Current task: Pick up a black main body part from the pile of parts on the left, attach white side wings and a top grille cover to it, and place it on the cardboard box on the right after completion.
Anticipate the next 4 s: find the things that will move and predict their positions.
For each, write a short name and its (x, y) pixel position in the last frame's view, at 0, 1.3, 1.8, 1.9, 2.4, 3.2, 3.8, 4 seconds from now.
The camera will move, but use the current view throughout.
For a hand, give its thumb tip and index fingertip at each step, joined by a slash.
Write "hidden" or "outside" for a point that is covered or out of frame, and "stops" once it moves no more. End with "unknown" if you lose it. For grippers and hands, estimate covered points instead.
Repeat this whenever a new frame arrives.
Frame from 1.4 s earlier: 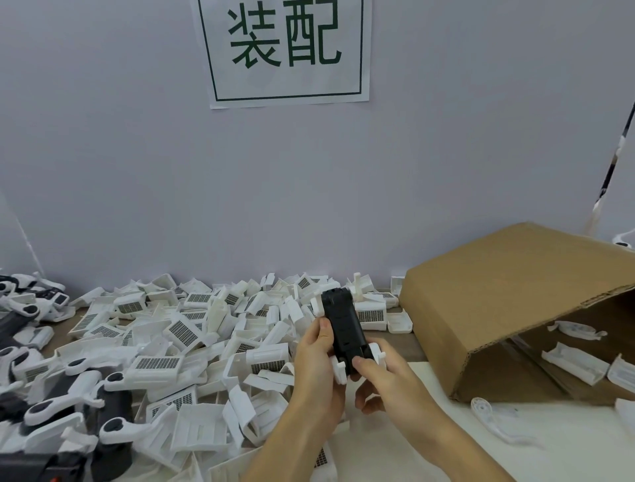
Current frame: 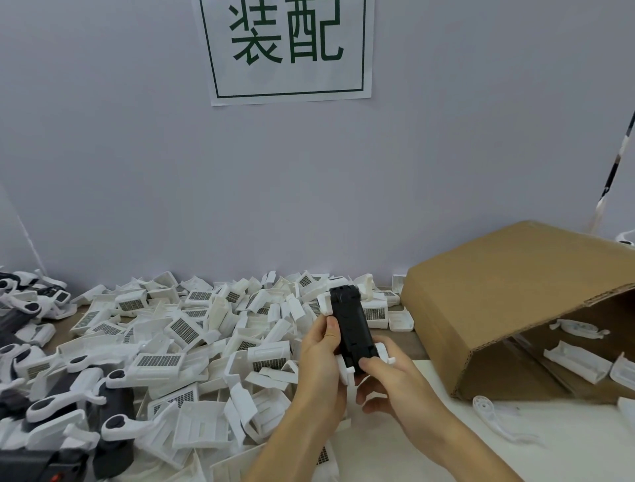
black robot dog body with white legs: (353, 327) (355, 327) (356, 327) (355, 328) (339, 325) (369, 322) (381, 323) (372, 322)
left hand: (333, 315)/(354, 317) (335, 318)/(354, 318) (336, 315)/(356, 320) (335, 314)/(355, 315) (334, 311)/(334, 307) (347, 317)/(359, 309) (360, 316)/(377, 305) (376, 311)/(388, 308)
right hand: (358, 360)/(347, 348) (358, 361)/(349, 351) (359, 359)/(350, 350) (358, 359)/(349, 350) (402, 345)/(380, 322) (397, 336)/(368, 323) (405, 333)/(378, 312) (392, 326)/(372, 314)

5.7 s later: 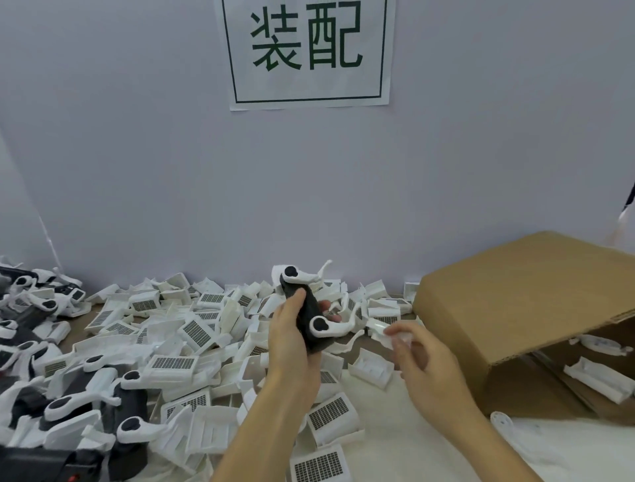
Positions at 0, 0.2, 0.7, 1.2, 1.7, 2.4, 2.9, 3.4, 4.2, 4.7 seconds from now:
black robot dog body with white legs: (307, 311) (329, 313) (362, 350) (357, 327) (377, 321) (375, 328) (384, 328) (384, 326) (384, 327) (382, 333)
white grille cover: (387, 333) (399, 323) (377, 335) (369, 322) (381, 339) (383, 334) (395, 321) (391, 324) (382, 326) (382, 332)
left hand: (305, 292)/(315, 293) (338, 297)/(325, 304) (379, 301)/(379, 322) (362, 301)/(350, 311) (365, 319)/(366, 305) (356, 330)/(372, 308) (364, 332)/(396, 305) (375, 322)/(399, 306) (377, 297)/(396, 306) (370, 300)/(396, 327)
right hand: (393, 336)/(382, 336) (411, 325)/(418, 307) (391, 351)/(380, 308) (388, 316)/(385, 308) (378, 321)/(388, 329) (377, 328)/(380, 337) (391, 315)/(387, 317) (385, 316)/(381, 318) (387, 298)/(362, 311) (383, 307)/(368, 328)

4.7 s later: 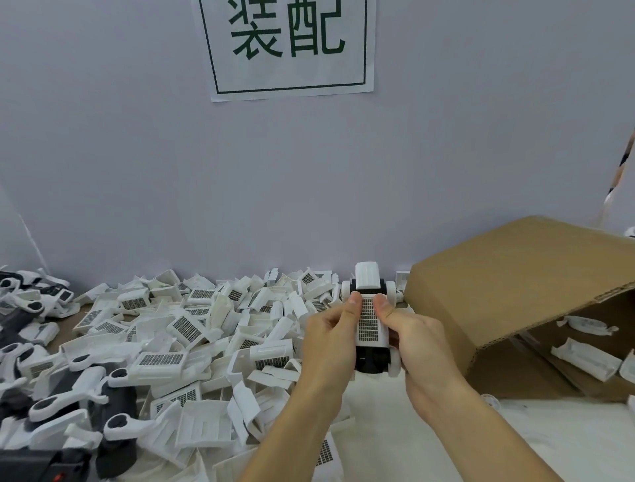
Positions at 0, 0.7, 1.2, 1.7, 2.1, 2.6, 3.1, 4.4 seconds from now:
black robot dog body with white legs: (369, 321) (373, 314) (364, 312) (360, 309) (349, 300) (389, 301) (378, 313) (375, 305)
white grille cover: (369, 320) (372, 310) (364, 306) (359, 303) (344, 291) (390, 287) hidden hidden
left hand: (357, 289)/(383, 315) (364, 307)/(379, 309) (356, 299)/(374, 306) (355, 316)/(368, 305) (356, 296)/(348, 305) (306, 277)/(321, 278) (329, 291)/(341, 275) (351, 298)/(340, 275)
right hand: (369, 295)/(355, 317) (377, 300)/(359, 306) (369, 305)/(354, 302) (365, 313)/(352, 306) (346, 321)/(345, 299) (411, 291)/(398, 296) (405, 295)/(375, 320) (406, 299)/(369, 313)

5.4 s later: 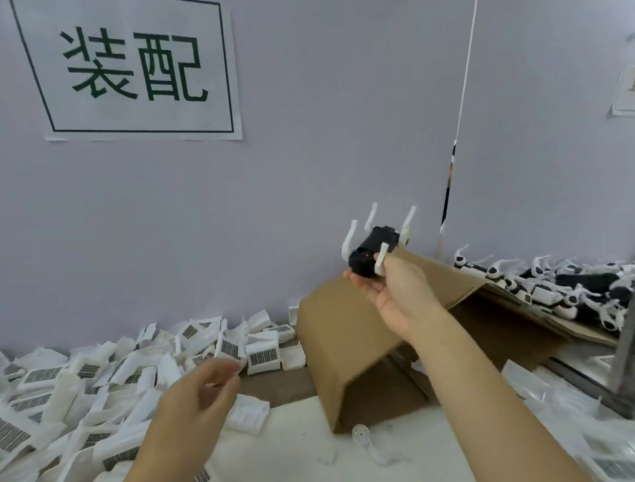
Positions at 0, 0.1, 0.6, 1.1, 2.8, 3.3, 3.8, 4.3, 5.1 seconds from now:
black robot dog body with white legs: (375, 249) (405, 230) hidden hidden hidden hidden (428, 267) stops
black robot dog body with white legs: hidden hidden hidden hidden hidden (231, 357) (247, 368) (222, 384) (232, 387)
left hand: (237, 382)/(247, 375) (252, 390)/(264, 384) unknown
right hand: (369, 264)/(359, 255) (396, 236)/(391, 225) unknown

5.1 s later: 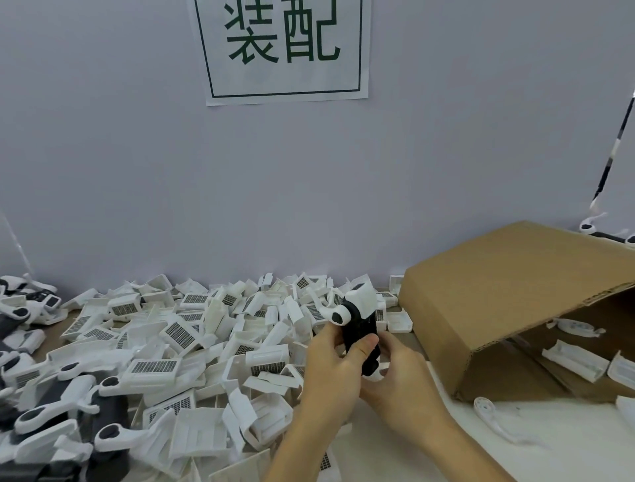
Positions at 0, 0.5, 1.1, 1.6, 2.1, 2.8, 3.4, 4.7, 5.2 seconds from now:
black robot dog body with white legs: (359, 330) (370, 333) (378, 336) (382, 334) (311, 310) (317, 322) (339, 326) (345, 330) (348, 329)
left hand: (369, 333)/(368, 322) (356, 347)/(375, 321) (356, 354)/(373, 332) (360, 352)/(374, 337) (303, 308)/(313, 296) (310, 312)/(331, 309) (317, 322)/(342, 321) (322, 325)/(347, 322) (326, 325)/(350, 323)
right hand: (347, 377)/(344, 339) (347, 352)/(380, 298) (354, 345)/(369, 315) (360, 336)/(376, 310) (387, 325)/(384, 304) (381, 347)/(362, 337) (346, 357)/(343, 354) (348, 361)/(343, 354) (349, 360)/(345, 351)

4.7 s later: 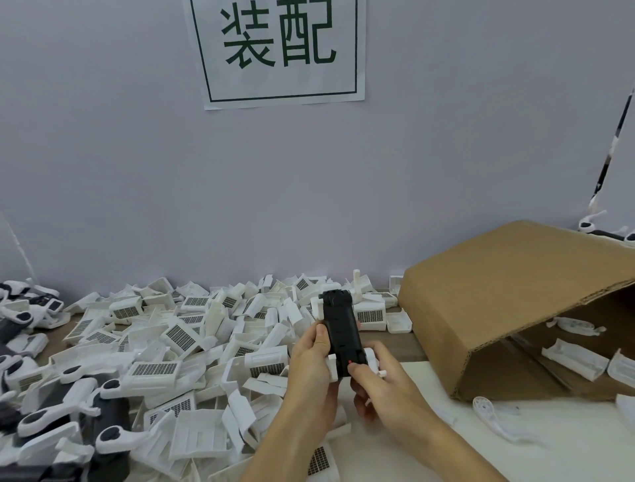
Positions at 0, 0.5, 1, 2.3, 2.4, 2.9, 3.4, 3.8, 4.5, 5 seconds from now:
black robot dog body with white legs: (343, 331) (346, 330) (347, 330) (342, 326) (333, 327) (341, 329) (364, 324) (372, 323) (314, 325) (325, 328)
white grille cover: (357, 361) (357, 361) (357, 361) (357, 361) (357, 361) (357, 361) (357, 361) (357, 361) (357, 361) (368, 354)
left hand: (321, 326)/(345, 323) (324, 326)/(348, 323) (325, 326)/(349, 324) (326, 322)/(343, 323) (323, 320)/(329, 322) (349, 311)/(340, 317) (341, 327)/(349, 317) (343, 321)/(354, 323) (296, 315)/(321, 313) (308, 317)/(332, 317)
right hand: (347, 362)/(341, 355) (347, 361)/(343, 352) (351, 364)/(343, 354) (349, 361)/(342, 351) (356, 354)/(348, 340) (344, 342)/(348, 329) (378, 332)/(368, 328) (393, 326)/(379, 332) (377, 351)/(371, 332) (358, 365)/(359, 338)

